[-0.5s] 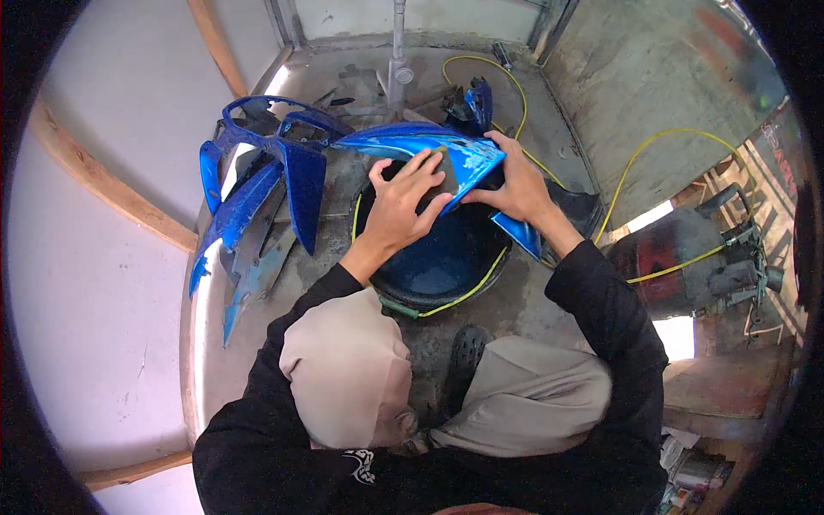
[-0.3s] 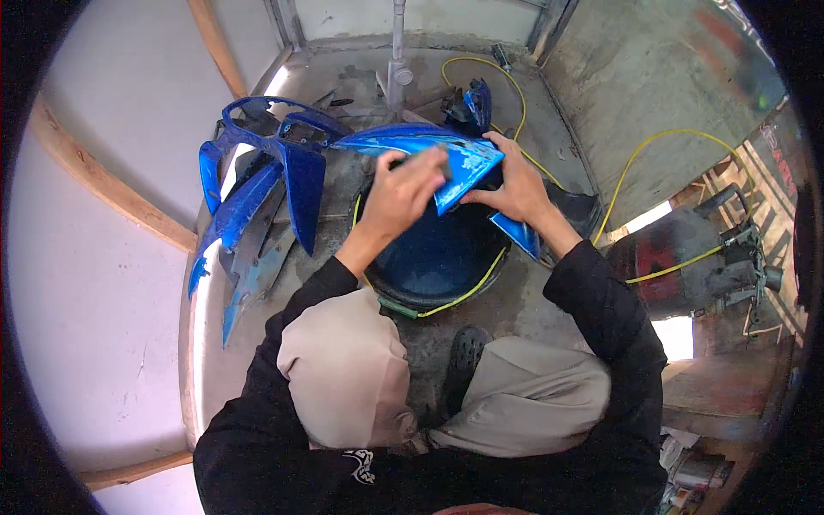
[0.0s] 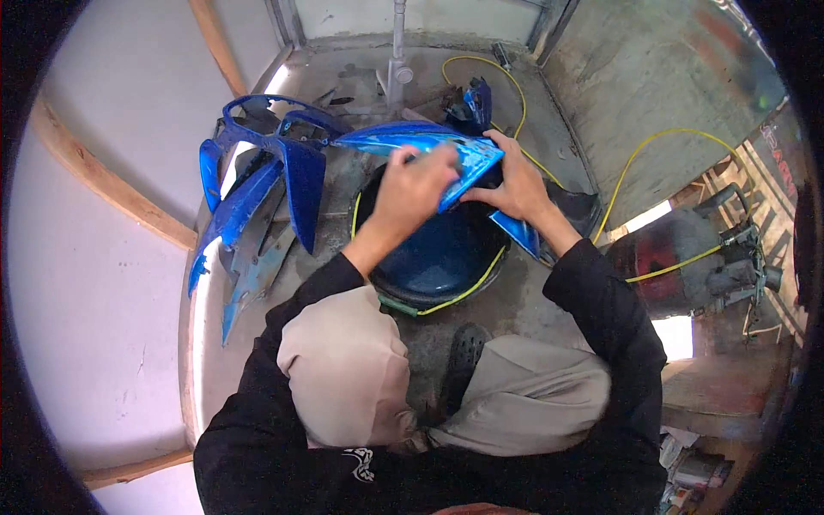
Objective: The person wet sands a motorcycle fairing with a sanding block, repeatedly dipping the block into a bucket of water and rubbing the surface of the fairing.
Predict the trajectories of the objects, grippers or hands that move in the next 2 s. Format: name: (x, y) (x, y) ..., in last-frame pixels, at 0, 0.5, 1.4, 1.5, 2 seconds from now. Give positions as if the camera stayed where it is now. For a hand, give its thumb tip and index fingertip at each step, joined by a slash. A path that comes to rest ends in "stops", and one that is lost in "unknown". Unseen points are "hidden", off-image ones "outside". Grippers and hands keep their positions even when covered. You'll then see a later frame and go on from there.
left hand: (447, 171)/(449, 150) (464, 177)/(466, 162) (433, 166)/(433, 157) (433, 169)/(435, 159) (395, 152)/(396, 142)

